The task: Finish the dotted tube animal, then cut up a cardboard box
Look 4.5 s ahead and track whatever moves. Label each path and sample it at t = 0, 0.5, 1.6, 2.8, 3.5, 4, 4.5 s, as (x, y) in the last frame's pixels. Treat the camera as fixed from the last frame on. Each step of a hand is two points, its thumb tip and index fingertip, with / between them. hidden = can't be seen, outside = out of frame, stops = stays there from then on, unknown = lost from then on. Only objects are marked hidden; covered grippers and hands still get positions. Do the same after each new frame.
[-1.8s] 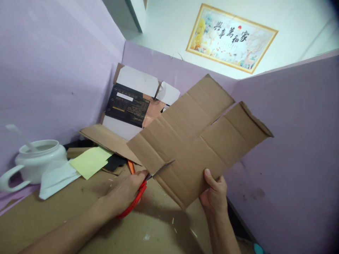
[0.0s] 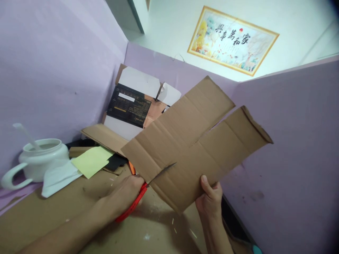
brown cardboard strip with black logos: (211, 157) (223, 154) (213, 158) (225, 156) (212, 157) (210, 157) (207, 157)
plain brown cardboard piece with flap: (177, 127) (185, 118) (176, 127) (178, 127) (178, 125) (175, 128) (172, 131)
left hand: (139, 192)/(139, 196) (145, 186)/(141, 191) (151, 181)/(141, 195) (152, 182)/(144, 195) (149, 180)/(141, 190) (149, 182)/(140, 192) unknown
right hand: (203, 175)/(207, 167) (202, 177)/(209, 173) (196, 176)/(204, 168) (196, 177)/(206, 174) (188, 178)/(193, 168) (188, 178)/(193, 169) (184, 180)/(191, 169)

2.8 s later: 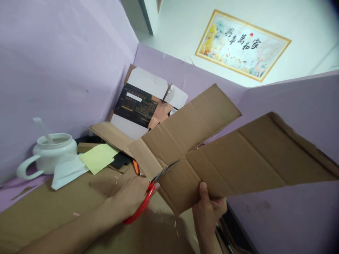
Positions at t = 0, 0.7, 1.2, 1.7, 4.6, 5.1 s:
brown cardboard strip with black logos: (233, 162) (219, 162) (217, 162) (214, 161) (210, 162) (202, 164)
plain brown cardboard piece with flap: (185, 129) (185, 127) (181, 130) (179, 133) (172, 143) (169, 147)
right hand: (203, 181)/(212, 178) (194, 181)/(198, 171) (193, 181)/(198, 172) (190, 183)/(196, 172) (185, 184)/(194, 173) (186, 184)/(192, 171)

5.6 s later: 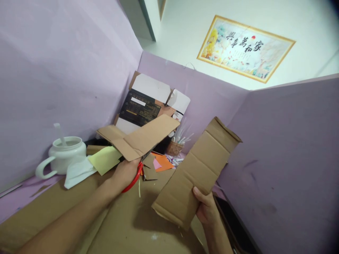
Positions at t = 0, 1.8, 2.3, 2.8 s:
red-handled scissors: (140, 167) (150, 175) (145, 180) (140, 186)
brown cardboard strip with black logos: (197, 173) (172, 188) (174, 201) (190, 216)
plain brown cardboard piece with flap: (148, 137) (175, 167) stops
left hand: (140, 164)/(144, 163) (156, 188)/(158, 185) unknown
right hand: (194, 188)/(193, 173) (199, 181)/(194, 171) (212, 179)/(208, 174) (209, 183)/(203, 180)

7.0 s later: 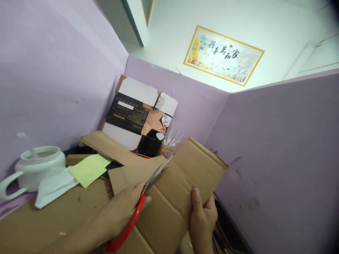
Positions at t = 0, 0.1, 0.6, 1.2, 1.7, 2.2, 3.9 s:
red-handled scissors: (142, 195) (143, 195) (141, 194) (141, 194) (143, 197) hidden (135, 178)
brown cardboard strip with black logos: (172, 201) (172, 200) (174, 200) (174, 200) (174, 202) (173, 202) (159, 212)
right hand: (196, 189)/(197, 184) (196, 189)/(198, 185) (196, 189)/(197, 186) (193, 193)/(195, 187) (193, 193)/(195, 189) (194, 191)/(196, 186) (191, 183)/(183, 179)

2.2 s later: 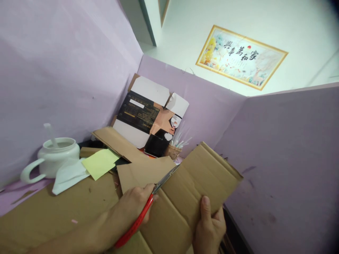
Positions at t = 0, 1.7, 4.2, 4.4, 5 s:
brown cardboard strip with black logos: (181, 205) (166, 213) (157, 204) (157, 211) (153, 214)
right hand: (205, 197)/(206, 191) (201, 188)/(191, 183) (168, 177)/(161, 180) (166, 186)/(160, 188) (157, 202)/(158, 203)

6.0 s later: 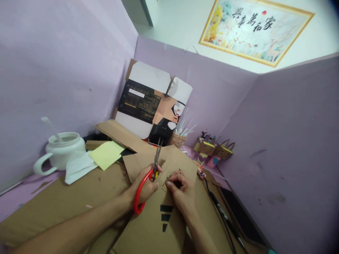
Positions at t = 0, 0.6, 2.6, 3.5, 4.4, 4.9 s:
red-handled scissors: (153, 171) hidden (153, 172) (155, 170) (153, 170) (148, 165)
brown cardboard strip with black logos: (163, 201) (159, 205) (160, 205) (167, 200) (166, 199) (165, 192)
right hand: (169, 182)/(169, 183) (167, 181)/(166, 184) (167, 181)/(168, 180) (170, 176)/(190, 166) (169, 175)/(192, 164) (173, 184)/(171, 171)

